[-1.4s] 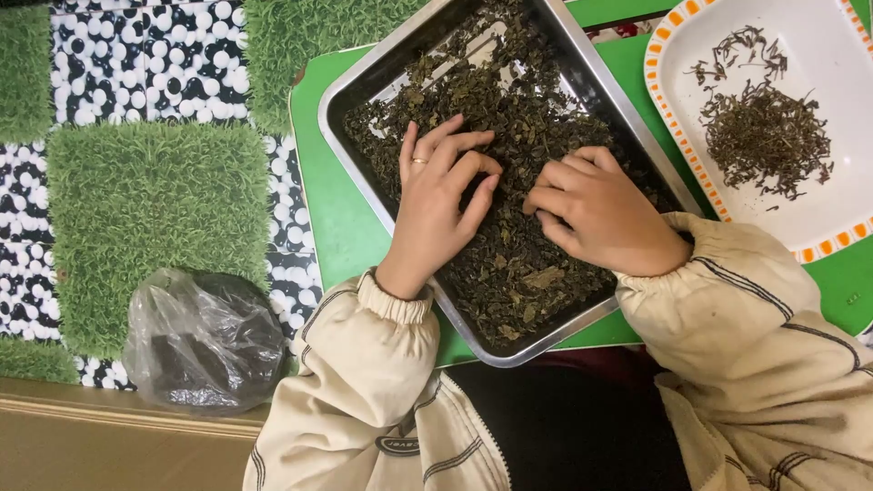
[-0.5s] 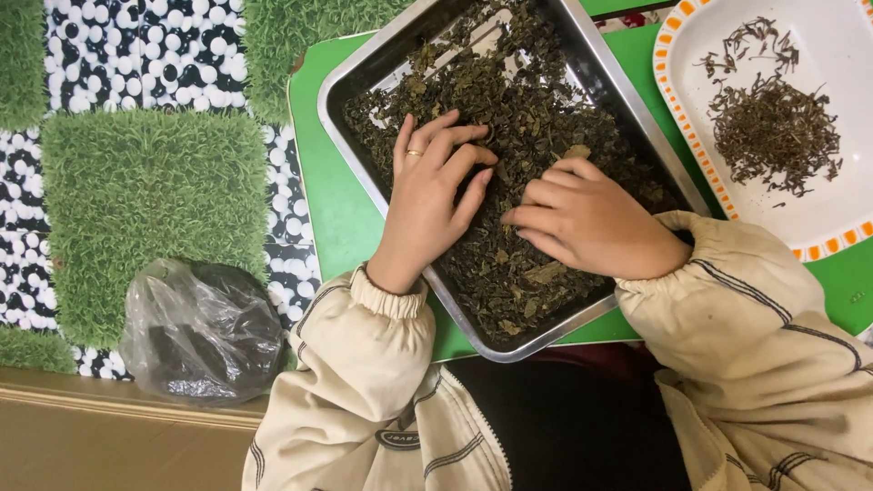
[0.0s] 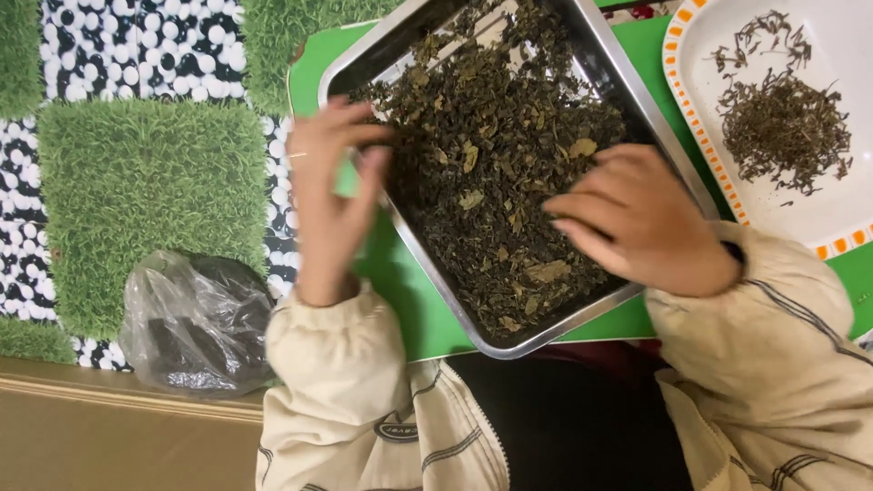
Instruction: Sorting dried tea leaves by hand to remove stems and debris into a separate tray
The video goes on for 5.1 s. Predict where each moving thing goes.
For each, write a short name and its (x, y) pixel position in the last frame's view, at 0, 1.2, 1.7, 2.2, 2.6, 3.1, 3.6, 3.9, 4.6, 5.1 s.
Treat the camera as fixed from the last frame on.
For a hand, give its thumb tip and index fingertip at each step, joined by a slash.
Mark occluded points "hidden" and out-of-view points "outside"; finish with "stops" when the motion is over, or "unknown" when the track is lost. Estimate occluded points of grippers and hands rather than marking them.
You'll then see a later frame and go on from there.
left hand: (382, 148)/(385, 132) (292, 240)/(301, 247) (320, 232)/(315, 234) (305, 235)/(308, 229) (226, 253)/(217, 244) (551, 168)/(552, 114) (517, 192)/(527, 164) (514, 188)/(520, 173) (515, 189)/(520, 173) (517, 188)/(519, 182)
right hand: (557, 222)/(546, 205) (683, 206)/(682, 209) (674, 197)/(673, 200) (669, 202)/(662, 197) (647, 222)/(638, 201) (554, 194)/(553, 132) (551, 202)/(544, 157) (546, 200)/(548, 173) (548, 197)/(545, 173) (550, 191)/(547, 181)

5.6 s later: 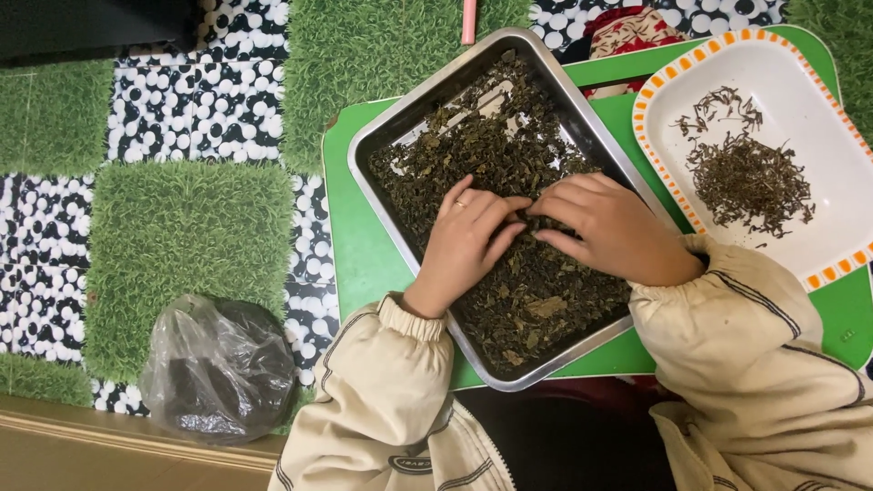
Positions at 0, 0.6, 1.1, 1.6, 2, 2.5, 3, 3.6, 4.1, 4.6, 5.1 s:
left hand: (521, 226)/(527, 202) (537, 239)/(539, 198) (470, 199)/(472, 173) (469, 196)/(472, 177) (470, 195)/(474, 184) (472, 196)/(477, 189) (499, 220)/(506, 212) (516, 234)/(524, 222) (515, 231)/(523, 221) (514, 232)/(523, 224) (541, 269)/(550, 238)
right hand: (538, 236)/(538, 218) (537, 241)/(541, 229) (600, 251)/(594, 199) (613, 249)/(548, 198) (546, 188)/(536, 136) (559, 233)/(568, 191) (582, 228)/(581, 230) (567, 237)/(559, 228) (569, 240)/(564, 227) (578, 218)/(573, 211) (583, 224)/(579, 210)

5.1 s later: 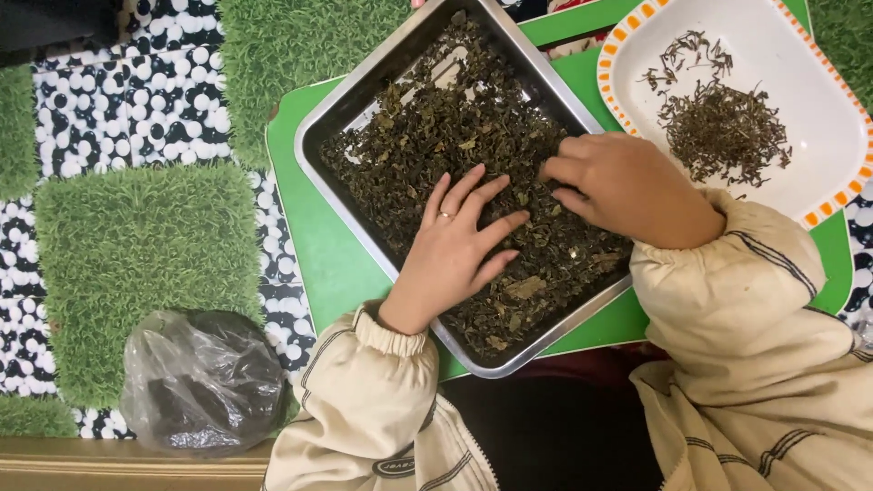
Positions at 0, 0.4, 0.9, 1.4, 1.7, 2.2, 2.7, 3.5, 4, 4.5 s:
left hand: (517, 251)/(524, 216) (495, 225)/(500, 196) (496, 226)/(503, 201) (497, 225)/(502, 200) (496, 223)/(503, 200) (502, 224)/(500, 205) (499, 223)/(497, 219) (501, 225)/(493, 231) (484, 213)/(479, 221) (495, 221)/(491, 228)
right hand: (558, 196)/(553, 181) (560, 190)/(549, 169) (542, 179)/(537, 156) (545, 180)/(540, 162) (536, 183)/(538, 173) (510, 213)/(502, 210) (509, 212)/(508, 218) (503, 223)/(507, 225) (506, 233)/(521, 217) (506, 212)/(511, 217)

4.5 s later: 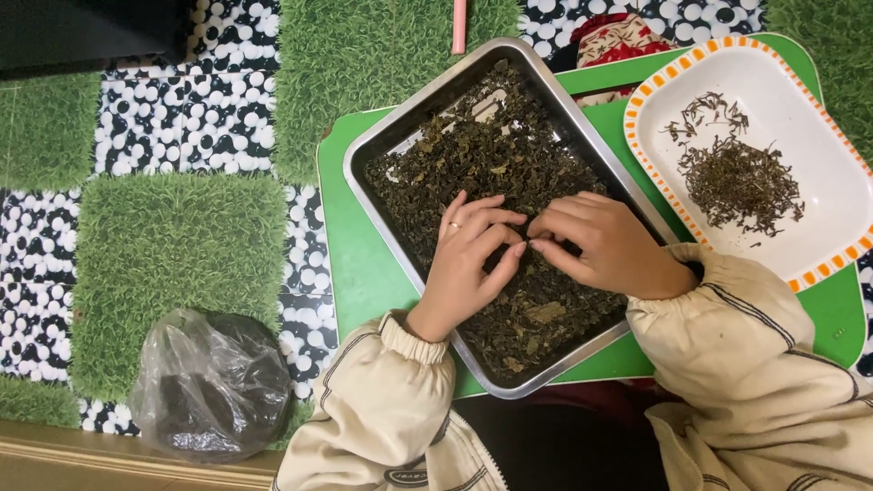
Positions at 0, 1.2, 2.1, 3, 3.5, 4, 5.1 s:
left hand: (524, 244)/(520, 250) (523, 241)/(524, 244) (527, 249)/(528, 245) (522, 239)/(516, 236) (527, 242)/(517, 240) (518, 239)/(514, 238) (510, 226)/(517, 219)
right hand: (534, 237)/(538, 243) (533, 244)/(533, 244) (531, 246)/(538, 253) (533, 242)/(542, 248) (534, 243)/(540, 250) (532, 243)/(540, 249) (790, 143)/(780, 137)

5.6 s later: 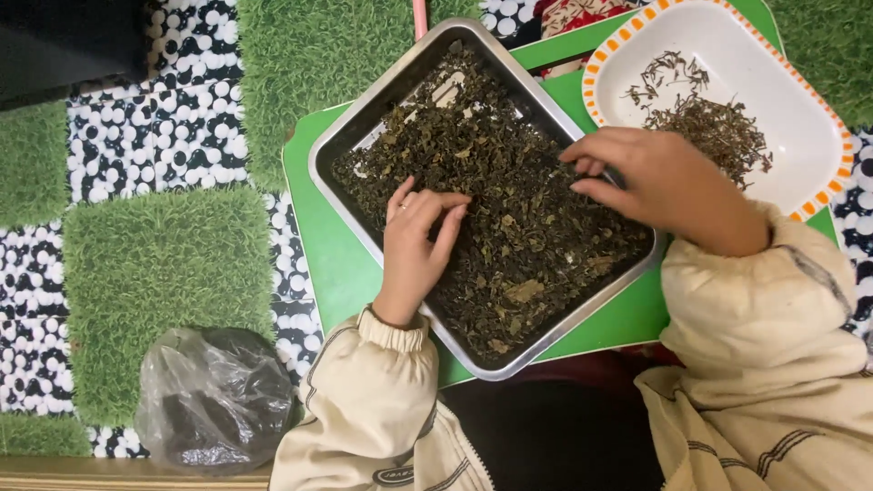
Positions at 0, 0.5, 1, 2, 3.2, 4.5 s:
left hand: (463, 209)/(468, 203) (479, 219)/(483, 212) (476, 218)/(482, 214) (479, 221)/(483, 216) (479, 223)/(483, 217) (503, 244)/(503, 227)
right hand: (575, 189)/(564, 164) (547, 202)/(536, 201) (548, 197)/(540, 190) (541, 202)/(536, 175) (542, 203)/(542, 194) (509, 228)/(505, 230)

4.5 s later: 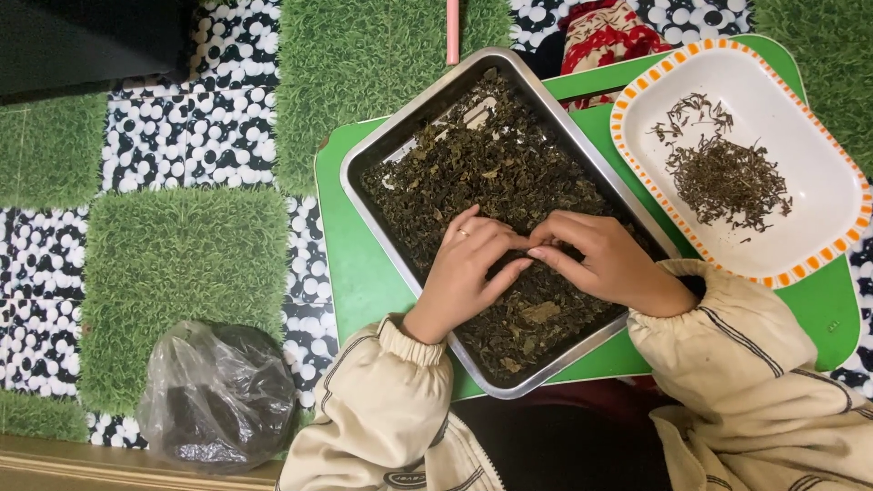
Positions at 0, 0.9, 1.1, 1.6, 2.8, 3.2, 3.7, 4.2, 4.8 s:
small dried tea sprig: hidden hidden hidden hidden hidden hidden hidden (556, 219) (527, 246)
left hand: (529, 262)/(529, 245) (525, 257)/(523, 254) (523, 256)/(521, 253) (521, 254)/(519, 257) (474, 225)/(479, 221) (474, 228)/(486, 224) (482, 228)/(491, 226) (490, 231)/(499, 227) (522, 252)/(523, 249)
right hand: (535, 246)/(531, 248) (537, 251)/(527, 253) (536, 252)/(525, 252) (535, 253)/(526, 253) (596, 180)/(593, 176) (592, 205)/(587, 204) (568, 222)/(567, 212) (560, 219)/(562, 215) (530, 248)/(531, 248)

